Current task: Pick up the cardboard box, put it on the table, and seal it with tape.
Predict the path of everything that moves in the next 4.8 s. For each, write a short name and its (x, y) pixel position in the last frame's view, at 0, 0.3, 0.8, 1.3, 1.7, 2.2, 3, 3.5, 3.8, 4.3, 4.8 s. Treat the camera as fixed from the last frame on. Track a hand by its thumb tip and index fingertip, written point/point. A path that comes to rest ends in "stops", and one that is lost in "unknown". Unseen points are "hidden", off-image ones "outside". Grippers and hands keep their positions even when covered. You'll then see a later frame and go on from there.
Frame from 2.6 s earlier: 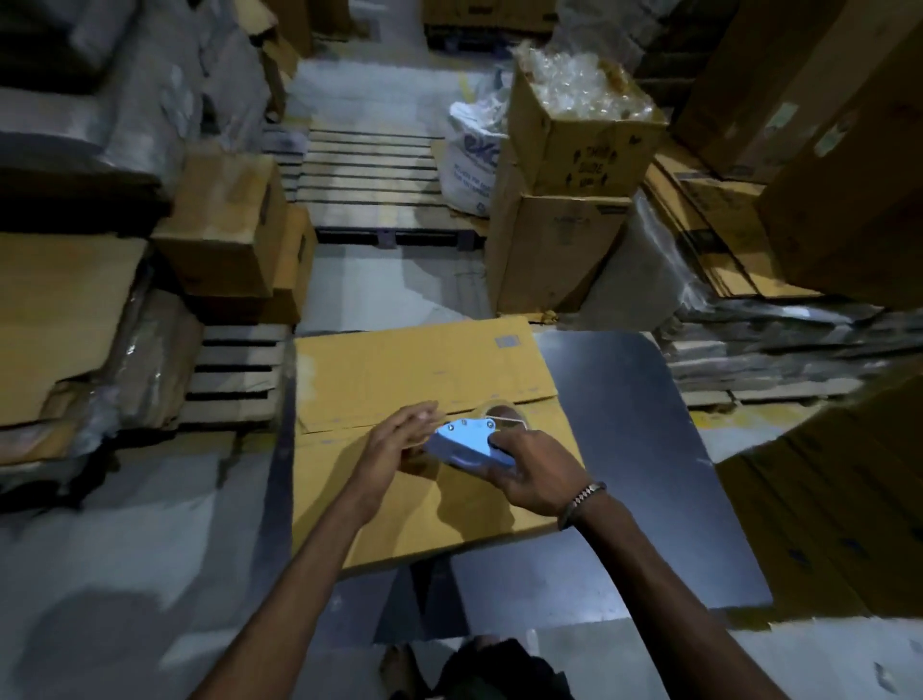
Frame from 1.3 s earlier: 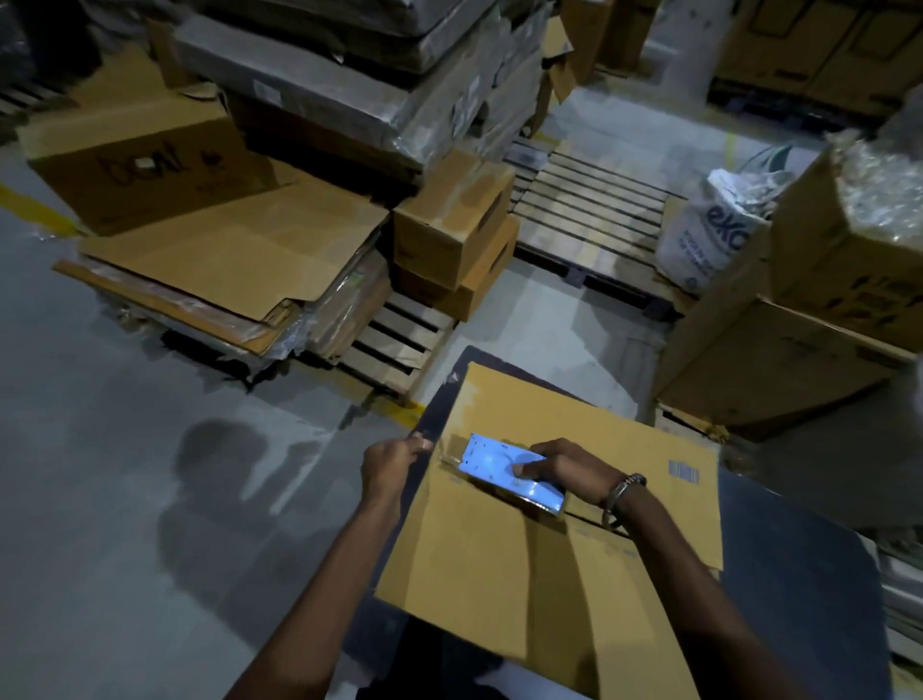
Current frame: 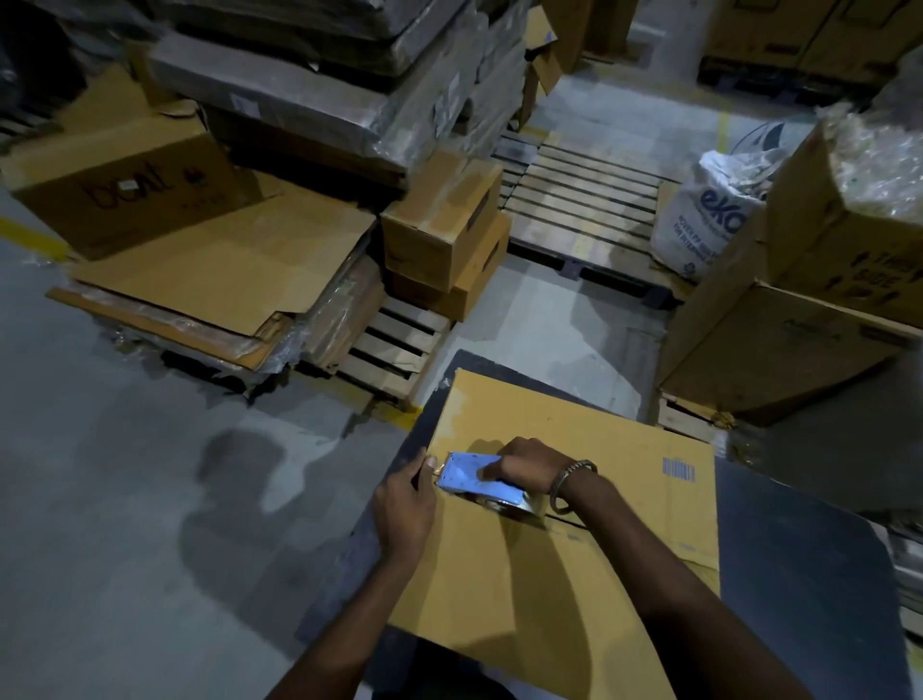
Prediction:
blue tape dispenser: (486, 482) (496, 482) (568, 507) (639, 542) (634, 544) (635, 546) (750, 601) (753, 608) (781, 623) (832, 652) (799, 652)
left hand: (428, 460)/(423, 452) (432, 447)/(427, 440) (432, 444)/(426, 442) (435, 449)/(430, 449) (537, 530)/(503, 475) (593, 572)/(548, 502) (641, 591)/(576, 516) (746, 649)/(665, 558) stops
right hand: (479, 471)/(509, 479) (489, 472)/(522, 480) (562, 502)/(590, 512) (634, 533)/(677, 546) (630, 538)/(664, 550) (633, 539)/(658, 553) (751, 597)/(791, 611) (752, 603)/(787, 613) (790, 623)/(812, 633) (844, 651)/(854, 671) (807, 650)/(828, 668)

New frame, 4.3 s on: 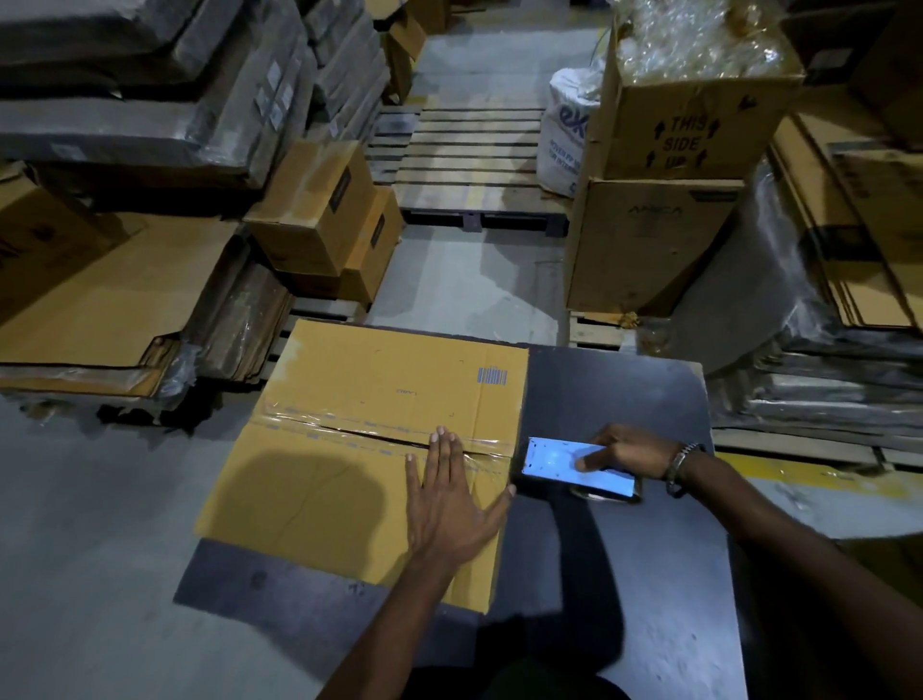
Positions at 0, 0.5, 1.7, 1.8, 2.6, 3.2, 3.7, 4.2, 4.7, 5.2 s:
yellow cardboard box with barcode: (375, 447) (375, 447) (375, 447) (375, 447) (375, 447) (375, 445) (372, 451) (339, 481) (349, 483) (354, 463)
blue tape dispenser: (580, 469) (566, 479) (620, 518) (617, 520) (615, 529) (615, 529) (615, 529) (615, 529) (617, 521) (562, 461)
left hand: (508, 486)/(448, 436) (508, 486)/(448, 436) (505, 483)/(452, 439) (496, 477)/(453, 439) (438, 505)/(451, 467) (301, 414)/(263, 394) (270, 405)/(254, 391) (492, 470)/(500, 431) (502, 477)/(508, 439) (512, 400)/(522, 383)
right hand: (572, 461)/(599, 478) (562, 474)/(585, 484) (598, 549)/(613, 553) (598, 543)/(612, 548) (473, 442)/(498, 455) (453, 448)/(494, 463) (493, 445)/(496, 466) (504, 463)/(501, 472) (594, 536)/(611, 538) (555, 486)/(574, 491)

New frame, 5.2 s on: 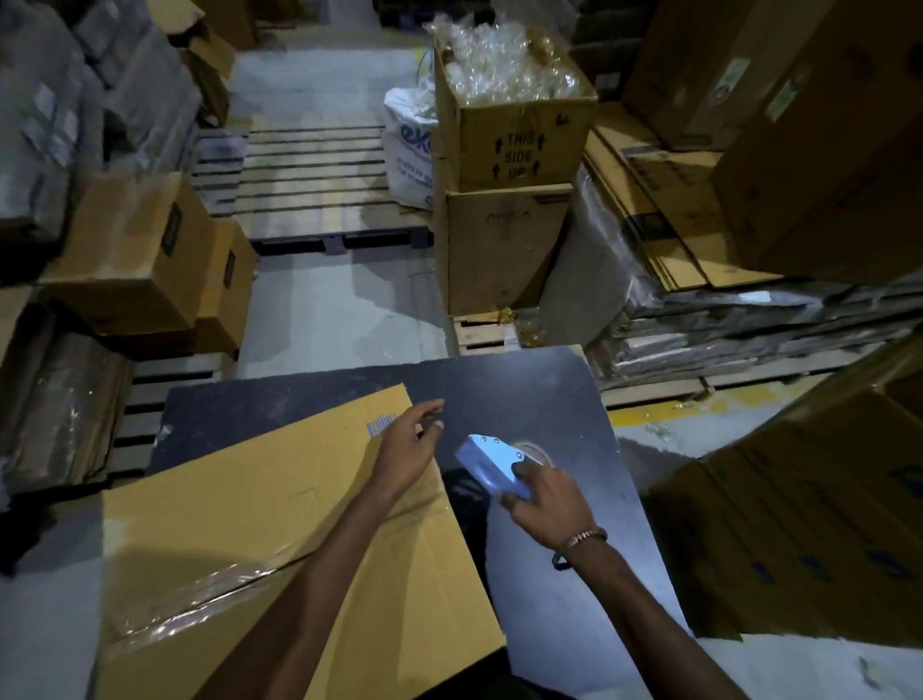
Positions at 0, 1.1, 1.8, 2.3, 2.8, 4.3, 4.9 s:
blue tape dispenser: (499, 466) (433, 438) (421, 427) (424, 441) (461, 514) (488, 612) (506, 673)
left hand: (439, 422)/(445, 403) (397, 365)/(384, 341) (406, 371)/(396, 375) (410, 378)/(400, 380) (416, 376)/(404, 379) (448, 456)/(426, 420) (458, 497)/(434, 450)
right hand: (500, 492)/(517, 491) (426, 444)/(433, 451) (405, 418)/(418, 430) (412, 433)/(426, 448) (456, 515)/(457, 532) (484, 599)/(489, 627) (504, 671)/(508, 691)

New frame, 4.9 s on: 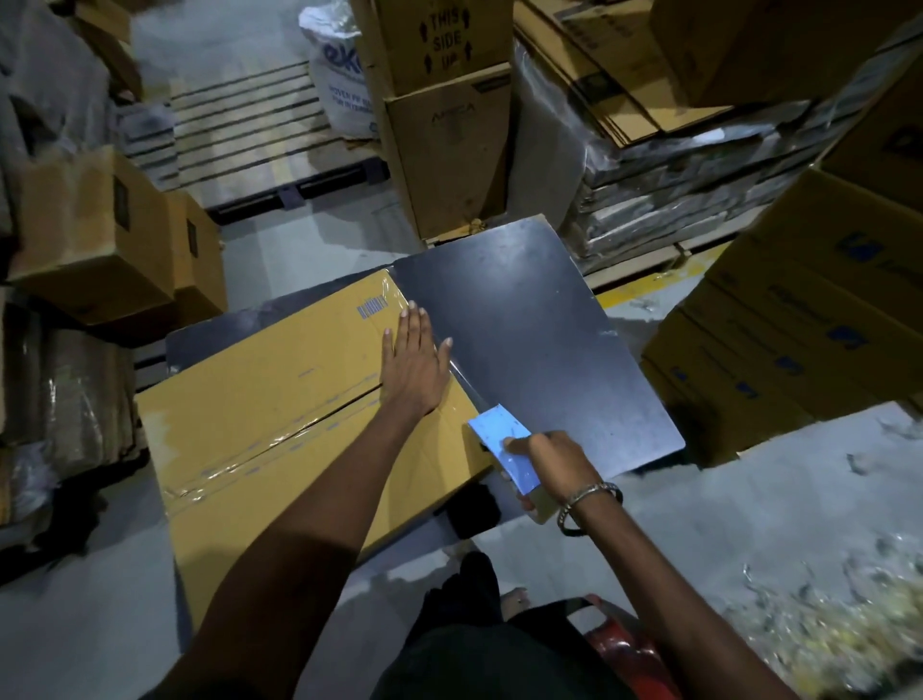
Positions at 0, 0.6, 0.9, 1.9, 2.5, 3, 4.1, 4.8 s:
blue tape dispenser: (508, 450) (510, 468) (531, 503) (535, 527) (579, 424) (568, 430) (563, 437) (563, 437)
left hand: (444, 340)/(417, 313) (482, 371)/(443, 340) (480, 371)/(441, 341) (477, 369)/(442, 341) (476, 394)/(446, 355) (512, 462)/(468, 394) (442, 438)/(406, 398) (382, 403)/(353, 380)
right hand: (504, 445)/(513, 466) (511, 462)/(520, 489) (532, 502)/(535, 517) (534, 506)/(522, 516) (559, 436)/(579, 443) (561, 454)/(573, 449) (489, 420)/(482, 429) (420, 363)/(435, 337)

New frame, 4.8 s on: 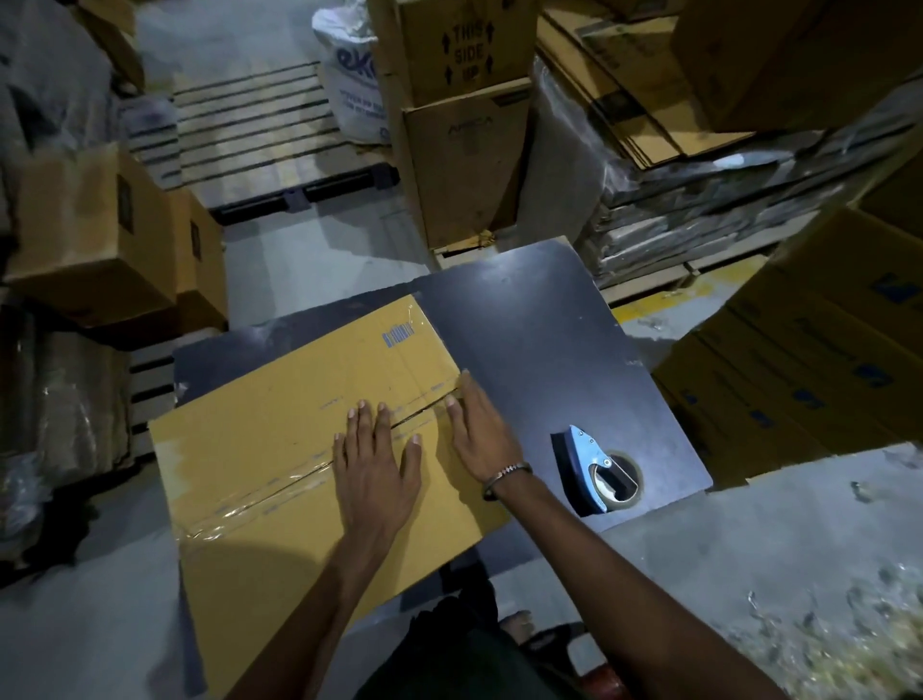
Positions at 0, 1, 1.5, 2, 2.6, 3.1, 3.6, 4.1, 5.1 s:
yellow cardboard box with barcode: (325, 469) (336, 468) (333, 473) (336, 466) (369, 405) (372, 396) (375, 403) (371, 395) (371, 395)
blue tape dispenser: (600, 471) (600, 471) (600, 471) (600, 471) (600, 471) (595, 462) (614, 437) (385, 436) (208, 428)
left hand: (410, 439)/(378, 412) (375, 419)/(351, 399) (376, 417)/(349, 394) (382, 407)/(352, 379) (425, 381)/(391, 351) (444, 442)/(414, 406) (437, 461)/(423, 430) (342, 409)/(361, 406) (190, 388)/(186, 384)
right hand: (453, 399)/(466, 370) (400, 322)/(426, 317) (389, 316)/(411, 295) (419, 362)/(450, 333) (515, 303)/(511, 334) (567, 488)/(588, 491) (592, 469)/(606, 469) (389, 462)/(404, 454) (199, 425)/(231, 444)

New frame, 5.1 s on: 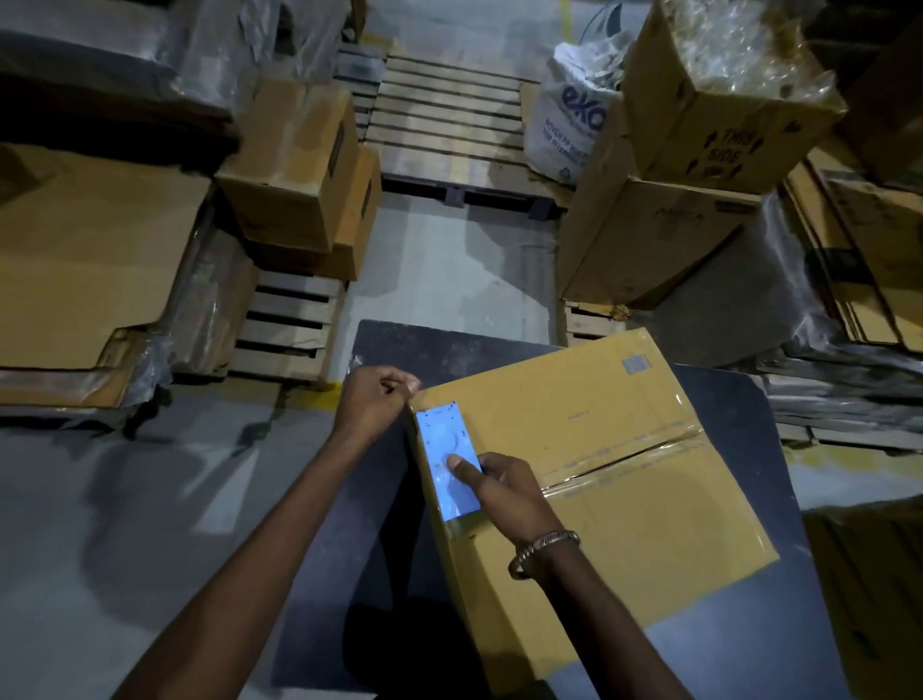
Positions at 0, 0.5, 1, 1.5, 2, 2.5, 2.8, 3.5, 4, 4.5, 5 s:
blue tape dispenser: (448, 462) (418, 430) (419, 436) (434, 465) (449, 545) (486, 657) outside (502, 696) outside outside outside
left hand: (407, 390)/(414, 390) (410, 391)/(406, 390) (436, 391)/(430, 386) (433, 386)/(425, 387) (432, 384)/(411, 390) (434, 390)/(400, 380) (431, 390)/(395, 381) (470, 500)/(448, 439) (468, 498)/(449, 435) (471, 505)/(452, 439) (520, 583)/(503, 503)
right hand: (448, 459)/(472, 494) (423, 425)/(461, 448) (419, 420)/(443, 454) (429, 448)/(465, 477) (445, 504)/(485, 540) (469, 567)/(511, 615) (480, 596)/(525, 645) (485, 583)/(503, 623) (493, 611)/(506, 647) outside outside

